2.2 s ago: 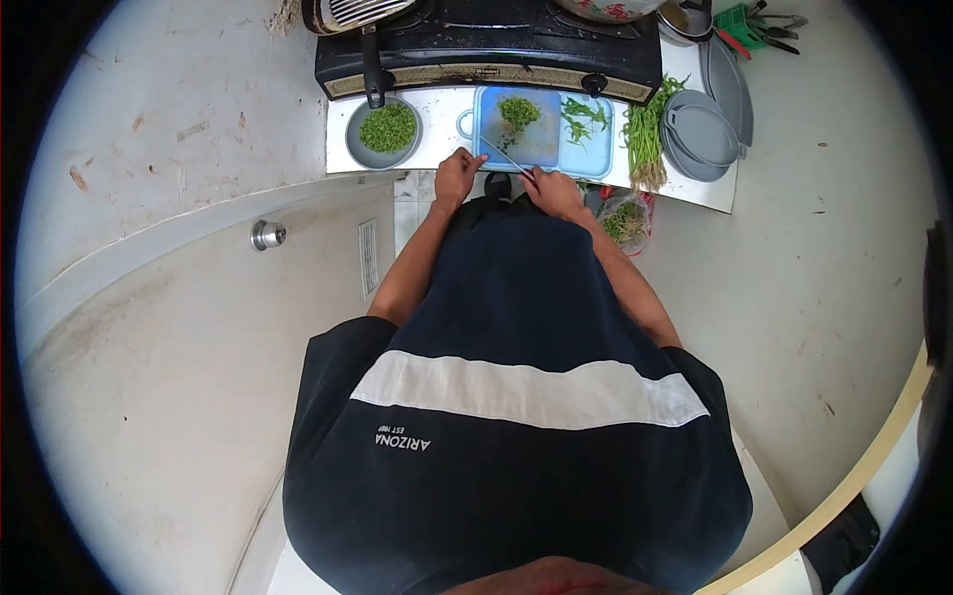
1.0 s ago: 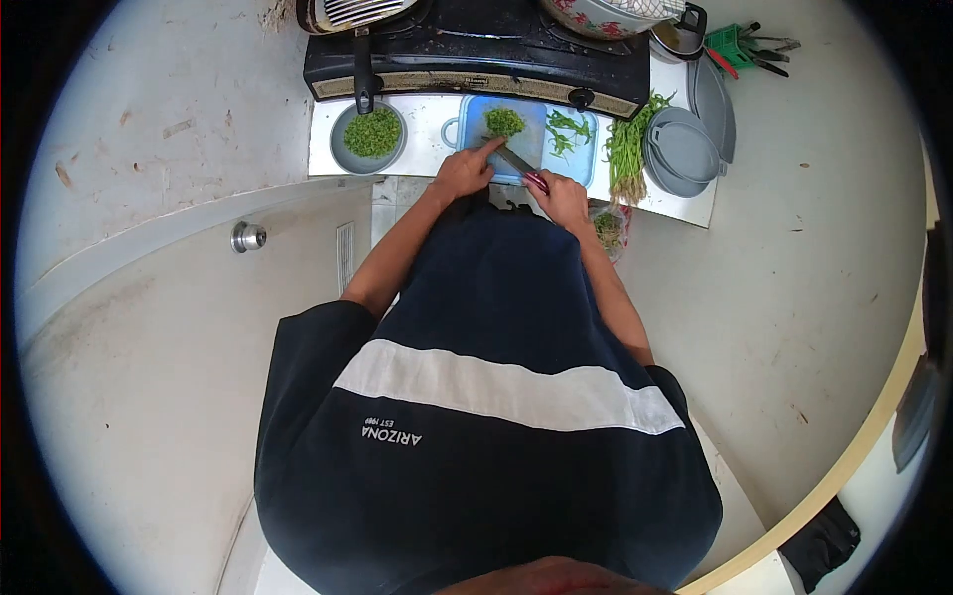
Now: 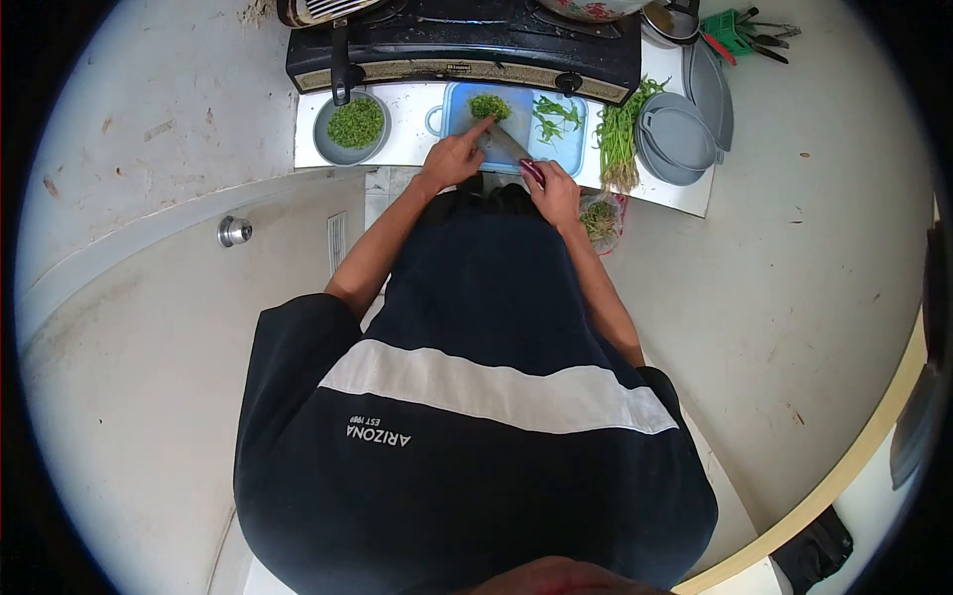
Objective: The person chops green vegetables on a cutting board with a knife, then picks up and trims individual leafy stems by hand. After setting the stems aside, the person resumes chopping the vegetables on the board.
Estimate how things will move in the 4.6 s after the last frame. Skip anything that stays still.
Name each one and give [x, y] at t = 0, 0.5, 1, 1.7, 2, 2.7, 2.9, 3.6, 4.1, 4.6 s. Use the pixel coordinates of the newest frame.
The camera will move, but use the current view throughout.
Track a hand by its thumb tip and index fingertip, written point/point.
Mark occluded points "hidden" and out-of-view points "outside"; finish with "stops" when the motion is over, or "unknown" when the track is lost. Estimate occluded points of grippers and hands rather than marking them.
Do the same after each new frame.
knife with red handle: [517, 153] [525, 140] [505, 155] [476, 165] [496, 144] [509, 146] [507, 134] [524, 165] [573, 186] [581, 189]
left hand: [479, 156]/[495, 118] [493, 166]/[508, 118] [451, 147]/[433, 110] [430, 149]/[422, 130] [438, 134]/[437, 117] [457, 135]/[468, 113] [462, 148]/[483, 120] [474, 141]/[488, 116] [543, 130]/[554, 123] [561, 133]/[565, 126]
right hand: [525, 174]/[534, 167] [538, 146]/[520, 167] [521, 176]/[528, 172] [499, 181]/[508, 173] [512, 162]/[518, 157] [530, 160]/[533, 152] [519, 148]/[524, 140] [530, 191]/[541, 185] [574, 213]/[582, 211] [582, 210]/[589, 208]

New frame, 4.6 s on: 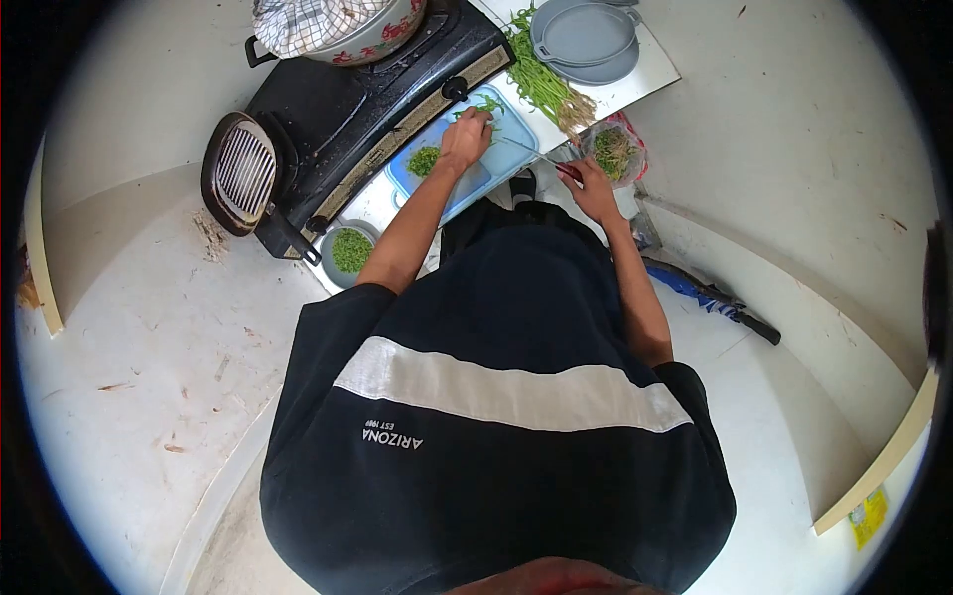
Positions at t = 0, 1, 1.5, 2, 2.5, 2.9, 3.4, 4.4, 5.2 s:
knife with red handle: [545, 158] [548, 156] [551, 157] [547, 153] [550, 152] [550, 151] [546, 116] [478, 84] [490, 84]
leafy green sprig: hidden hidden hidden hidden hidden [499, 124] [484, 125] [479, 135] [484, 137]
left hand: [489, 129]/[489, 120] [496, 129]/[496, 122] [494, 128]/[495, 123] [500, 138]/[502, 132] [496, 145]/[501, 137] [494, 144]/[499, 138] [469, 115]/[473, 117] [474, 122]/[478, 120] [478, 135]/[478, 124]
right hand: [560, 175]/[567, 167] [562, 170]/[569, 164] [564, 171]/[569, 166] [560, 168]/[566, 162] [562, 167]/[569, 160] [561, 167]/[568, 159] [553, 136]/[553, 135] [478, 115]/[481, 117] [488, 117]/[491, 118]

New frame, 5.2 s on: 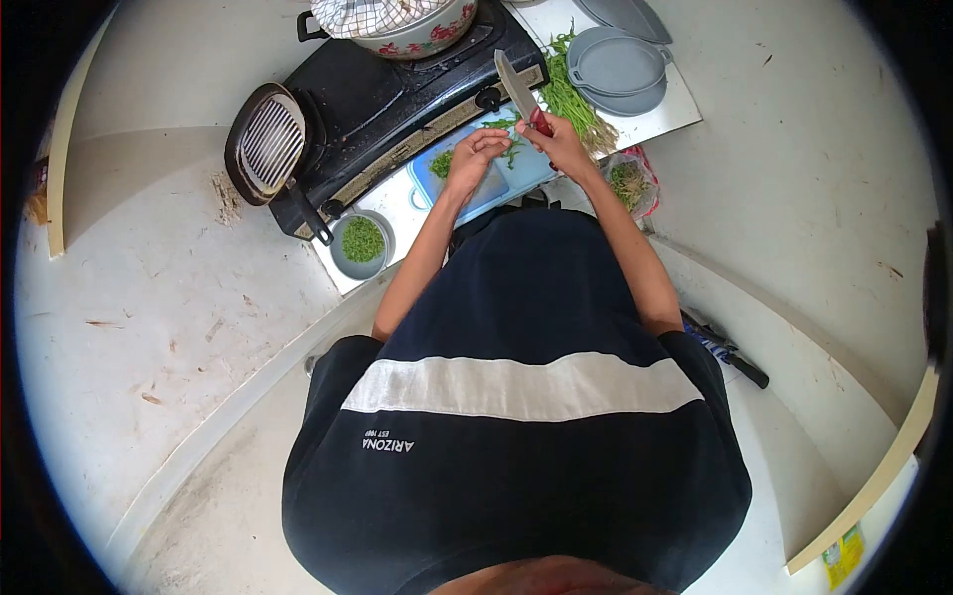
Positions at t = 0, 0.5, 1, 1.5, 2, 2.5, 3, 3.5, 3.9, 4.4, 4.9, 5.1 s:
knife with red handle: [524, 98] [547, 100] [557, 110] [554, 106] [527, 102] [529, 100] [534, 105] [535, 103] [547, 96] [543, 95] [496, 111] [489, 116]
leafy green sprig: [509, 149] [508, 151] [517, 142] [517, 144] [512, 149] [516, 150] [521, 149] [526, 150] [533, 148] [514, 149] [505, 157] [496, 173]
left hand: [505, 145]/[506, 135] [493, 153]/[494, 149] [517, 147]/[512, 144] [515, 146]/[511, 142] [516, 134]/[514, 127] [521, 140]/[523, 138] [527, 141]/[528, 139] [531, 146]/[533, 144] [534, 154]/[539, 152] [506, 169]/[512, 169] [481, 163]/[478, 151] [491, 161]/[493, 149]
right hand: [517, 129]/[520, 131] [540, 127]/[546, 131] [551, 137]/[557, 143] [550, 133]/[557, 140] [529, 131]/[537, 136] [529, 130]/[533, 133] [531, 134]/[537, 140] [530, 135]/[536, 140] [537, 128]/[542, 135] [533, 124]/[535, 130] [499, 143]/[506, 141] [488, 150]/[494, 152]

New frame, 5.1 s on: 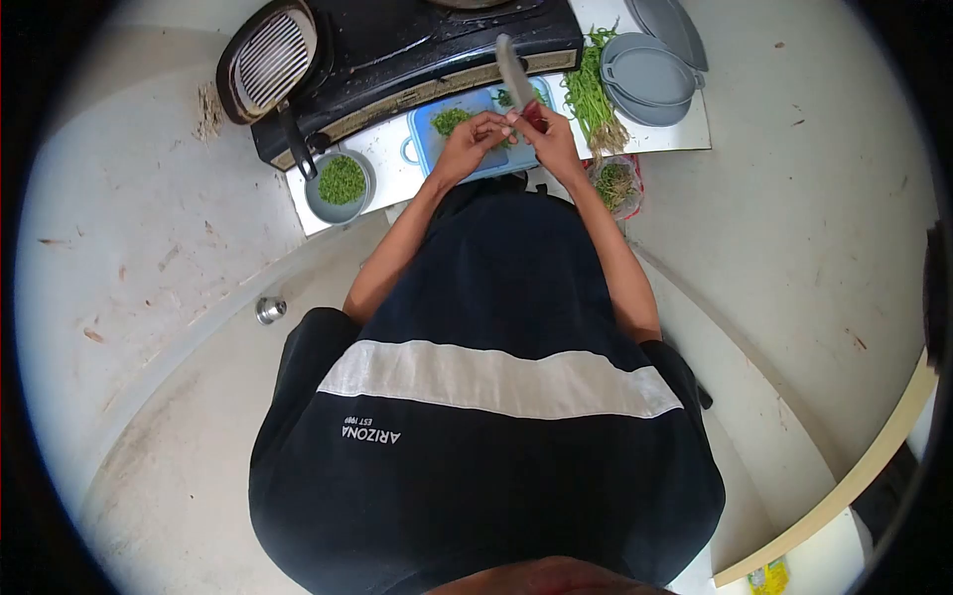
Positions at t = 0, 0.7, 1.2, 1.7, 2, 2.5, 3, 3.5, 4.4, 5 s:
knife with red handle: [520, 86] [486, 158] [472, 163] [470, 176] [471, 175] [472, 170] stops
leafy green sprig: [505, 144] [515, 125] stops
left hand: [507, 131]/[511, 119] [437, 163]/[436, 159] [436, 164]/[437, 162] [440, 168]/[439, 165] [440, 168]/[440, 163] [439, 173]/[440, 168] [438, 169]/[439, 166] [438, 175]/[440, 170] [437, 181]/[441, 171] [437, 182]/[442, 169]
right hand: [510, 119]/[513, 123] [488, 180]/[496, 185] [477, 181]/[491, 184] [478, 192]/[491, 192] [481, 192]/[493, 189] [481, 189]/[494, 189] [480, 186]/[491, 183] [486, 185]/[499, 180] stops

